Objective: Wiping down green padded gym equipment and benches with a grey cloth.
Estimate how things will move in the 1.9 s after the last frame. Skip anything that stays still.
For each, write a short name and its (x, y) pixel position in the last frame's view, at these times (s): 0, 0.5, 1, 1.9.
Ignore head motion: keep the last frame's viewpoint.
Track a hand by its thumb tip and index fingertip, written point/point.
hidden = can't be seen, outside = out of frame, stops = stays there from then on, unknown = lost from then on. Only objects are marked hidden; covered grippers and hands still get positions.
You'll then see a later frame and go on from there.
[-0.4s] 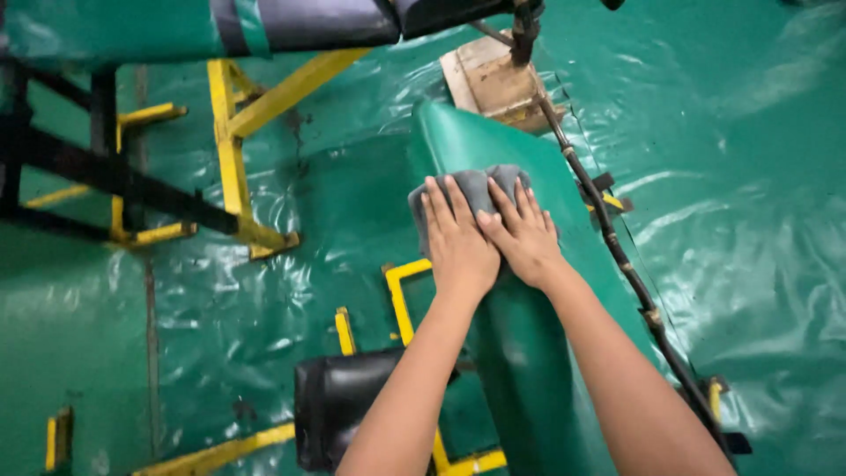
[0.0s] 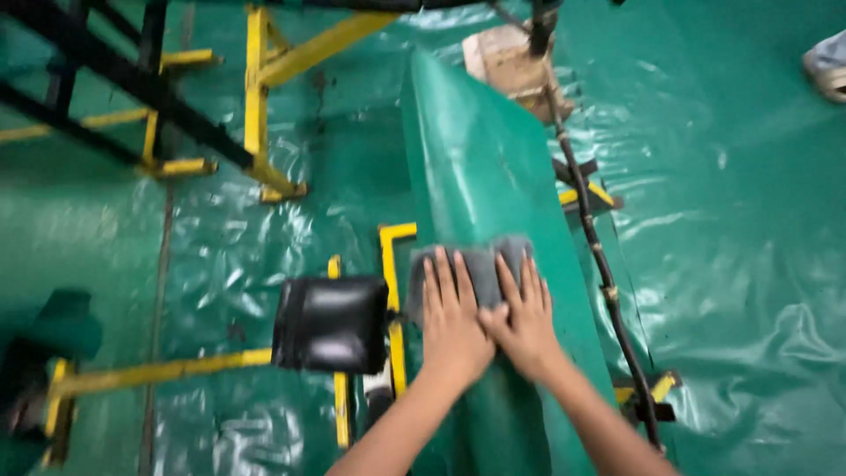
grey cloth: (476, 274) (476, 325) (427, 315) (470, 396)
left hand: (502, 306)/(453, 256) (513, 376)/(508, 313) (345, 300)/(360, 280) (465, 332)/(487, 289)
right hand: (483, 315)/(504, 260) (510, 359)/(523, 319) (399, 285)/(478, 280) (470, 377)/(508, 350)

